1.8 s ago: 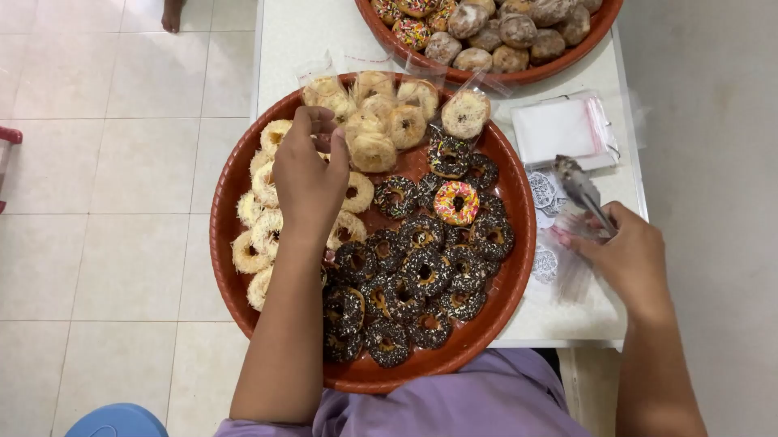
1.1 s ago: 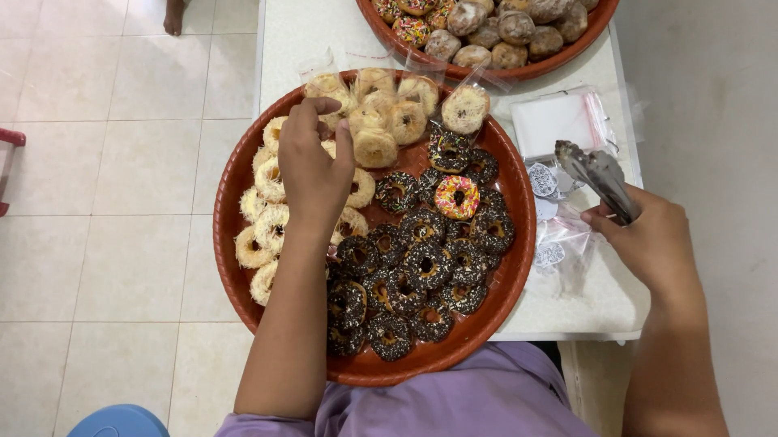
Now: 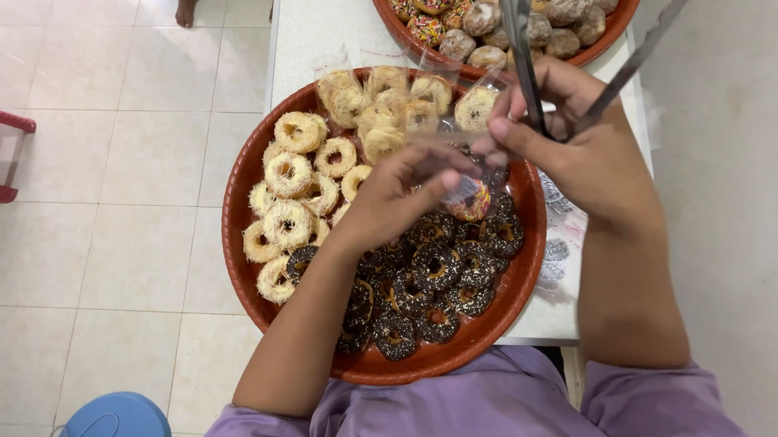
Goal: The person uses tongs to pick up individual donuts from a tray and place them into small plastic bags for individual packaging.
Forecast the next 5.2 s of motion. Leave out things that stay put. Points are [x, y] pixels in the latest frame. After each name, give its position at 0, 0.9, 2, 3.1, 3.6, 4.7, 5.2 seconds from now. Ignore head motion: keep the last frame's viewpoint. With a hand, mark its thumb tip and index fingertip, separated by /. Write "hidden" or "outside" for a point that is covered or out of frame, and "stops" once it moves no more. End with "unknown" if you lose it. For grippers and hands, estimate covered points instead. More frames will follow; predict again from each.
metal tongs: [565, 73] [506, 78] [468, 106] [645, 69] [616, 122] [547, 122] [527, 141]
clear plastic bag: [459, 158] [442, 147] [441, 168] [451, 153] [438, 142] [431, 137] [443, 149]
round printed paper label: [461, 188] [438, 171] [444, 178] [552, 135] [579, 180] [587, 175] [587, 175]
left hand: [458, 175]/[468, 171] [451, 167]/[437, 138] [455, 181]/[429, 119] [446, 164]/[432, 121] [434, 155]/[417, 123] [426, 149]/[411, 126] [426, 157]/[426, 143]
right hand: [488, 126]/[512, 122] [471, 139]/[492, 133] [465, 167]/[466, 143] [569, 139]/[603, 117] [577, 158]/[588, 168] [555, 142]/[555, 116] [537, 154]/[542, 125]

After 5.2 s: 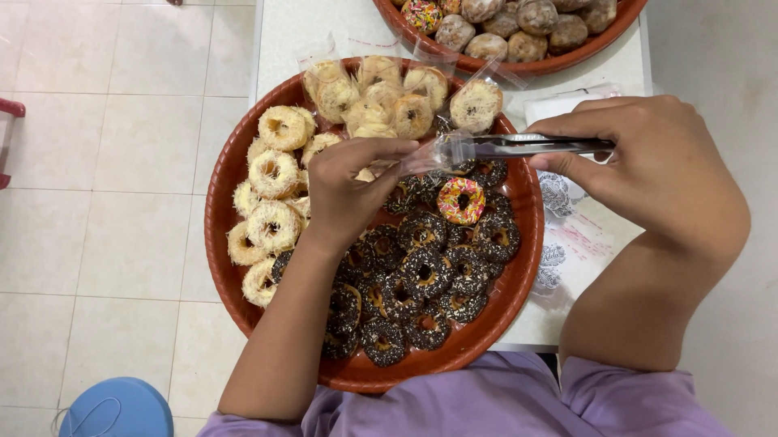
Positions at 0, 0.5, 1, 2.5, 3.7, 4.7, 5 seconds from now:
metal tongs: [523, 147] [502, 153] [496, 140] [490, 148] [546, 112] [384, 178] [384, 186]
clear plastic bag: [432, 155] [447, 156] [453, 145] [442, 146] [351, 88] [279, 72] [284, 72]
left hand: [414, 163]/[413, 149] [430, 168]/[426, 158] [423, 152]/[435, 147] [428, 164]/[421, 146] [325, 112]/[312, 106] [248, 108]/[249, 106] [251, 107]/[249, 104]
right hand: [532, 163]/[540, 129] [515, 166]/[511, 151] [500, 162]/[504, 133] [489, 169]/[492, 133] [546, 145]/[563, 102] [402, 201]/[413, 175] [402, 205]/[409, 174]

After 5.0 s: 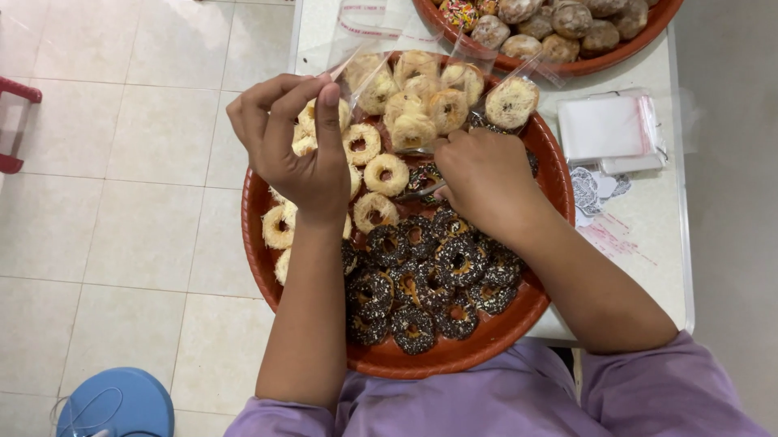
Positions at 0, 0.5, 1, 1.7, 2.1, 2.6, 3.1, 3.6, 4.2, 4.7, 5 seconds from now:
metal tongs: [423, 176] [421, 169] [445, 154] [591, 146] [575, 151] [575, 153] [569, 156] [563, 154] [561, 147] [553, 140] [553, 138]
clear plastic bag: [365, 51] [370, 55] [387, 61] [454, 123] [461, 140] [464, 145] [469, 150] [474, 149] [479, 143] [474, 138] [459, 133]
pale ring donut: [385, 175] [386, 175] [390, 162] [504, 144] [493, 150] [495, 154] [492, 157] [482, 154] [480, 145] [477, 141] [473, 138]
left hand: [331, 83]/[327, 81] [339, 84]/[333, 81] [349, 82]/[345, 72] [428, 113]/[430, 104] [441, 123]/[441, 115] [446, 128]/[438, 126] [454, 136]/[445, 133] [457, 136]/[451, 133] [464, 145]/[467, 126] [466, 143]/[466, 123] [467, 144]/[405, 57]
right hand: [440, 196]/[449, 165] [433, 190]/[458, 171] [454, 182]/[454, 136] [597, 173]/[605, 130] [594, 174]/[593, 123] [593, 176]/[595, 126] [590, 176]/[591, 134] [578, 174]/[578, 132] [572, 171]/[577, 121] [560, 168]/[564, 118] [560, 164]/[568, 118]

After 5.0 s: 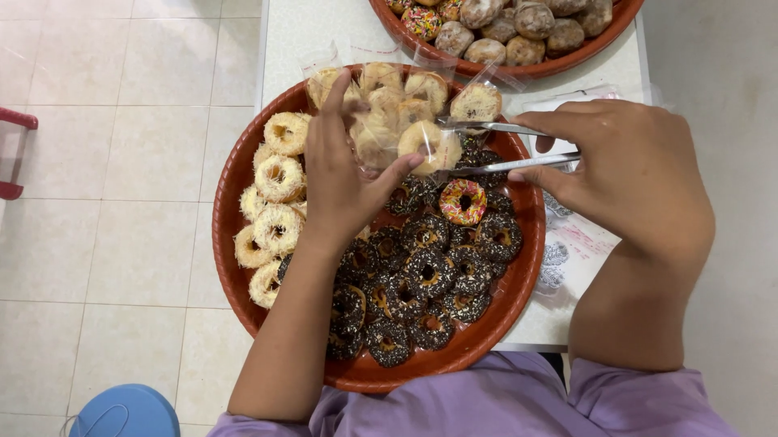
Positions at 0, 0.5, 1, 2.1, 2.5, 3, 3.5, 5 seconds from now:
metal tongs: [504, 146] [504, 141] [501, 144] [498, 149] [507, 146] [509, 145] [508, 142] [549, 127]
pale ring donut: [429, 148] [430, 142] [428, 148] [421, 155] [415, 150] [413, 152] [413, 148] [396, 142]
left hand: [421, 156]/[347, 74] [405, 154]/[377, 107] [415, 155]/[408, 157] [414, 149]/[395, 181] [403, 143]/[405, 156] [410, 150]/[408, 153] [390, 137]/[403, 143] [393, 147]/[387, 135]
right hand: [512, 172]/[518, 124] [518, 164]/[522, 118] [513, 165]/[512, 124] [513, 180]/[509, 125] [519, 176]/[518, 119] [522, 169]/[515, 121] [518, 169]/[516, 120] [562, 159]/[574, 110]

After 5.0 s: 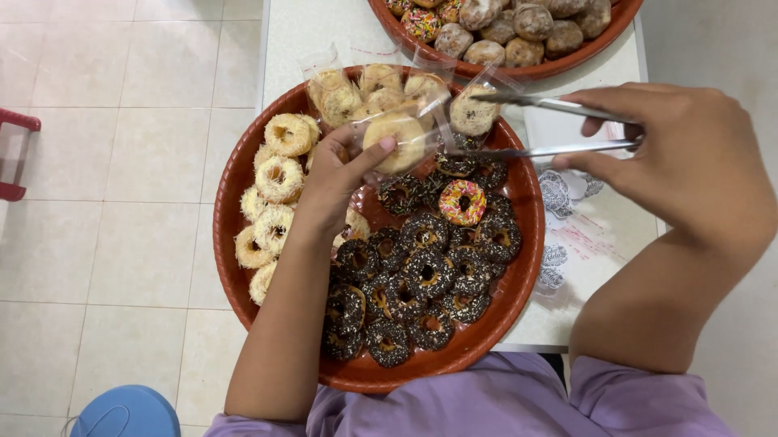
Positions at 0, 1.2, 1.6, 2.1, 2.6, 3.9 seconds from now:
metal tongs: [547, 127] [455, 87] [465, 76] [467, 67] [455, 64] [434, 78]
clear plastic bag: [404, 134] [424, 150] [423, 147] [411, 135] [423, 121] [404, 127]
pale ring donut: [395, 142] [424, 165] [423, 156] [411, 139] [424, 124] [403, 132]
left hand: [393, 147]/[386, 136] [415, 152]/[427, 138] [392, 135]/[388, 136] [386, 132]/[378, 134] [403, 143]/[401, 132] [338, 156]/[344, 154]
right hand: [560, 159]/[572, 110] [440, 130]/[442, 126] [442, 125]/[449, 127] [435, 106]/[437, 109] [443, 98]/[449, 96] [426, 113]/[422, 115]

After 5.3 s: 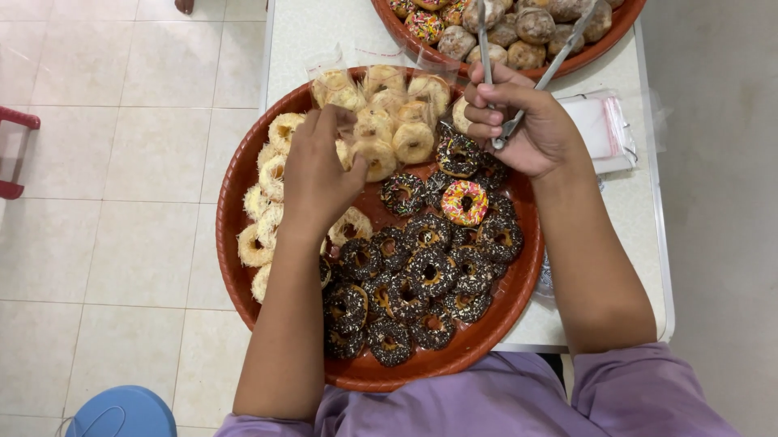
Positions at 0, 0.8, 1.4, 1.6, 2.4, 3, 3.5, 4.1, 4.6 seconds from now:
metal tongs: [517, 70] [509, 67] [538, 67] [628, 59] [772, 58] [667, 61] [537, 69] [494, 68] [517, 71]
clear plastic bag: [582, 232] [582, 232] [582, 232] [582, 232] [591, 233] [507, 182] [472, 142] [440, 123] [433, 119]
round white-backed paper label: hidden hidden hidden hidden hidden [493, 199] [464, 166] [443, 140] [431, 134]
left hand: [362, 157]/[354, 126] [420, 197]/[458, 142] [439, 170]/[432, 171] [463, 184]/[466, 163] [562, 244]/[566, 255] [497, 179]/[507, 185] [458, 171]/[456, 125] [441, 156]/[426, 122] [427, 153]/[411, 119]
right hand: [479, 97]/[479, 78] [460, 96]/[465, 82] [486, 83]/[496, 74] [575, 57]/[575, 53] [690, 28]/[676, 73] [578, 115]/[610, 103] [492, 128]/[515, 116] [450, 155]/[489, 123] [491, 124]/[501, 119]

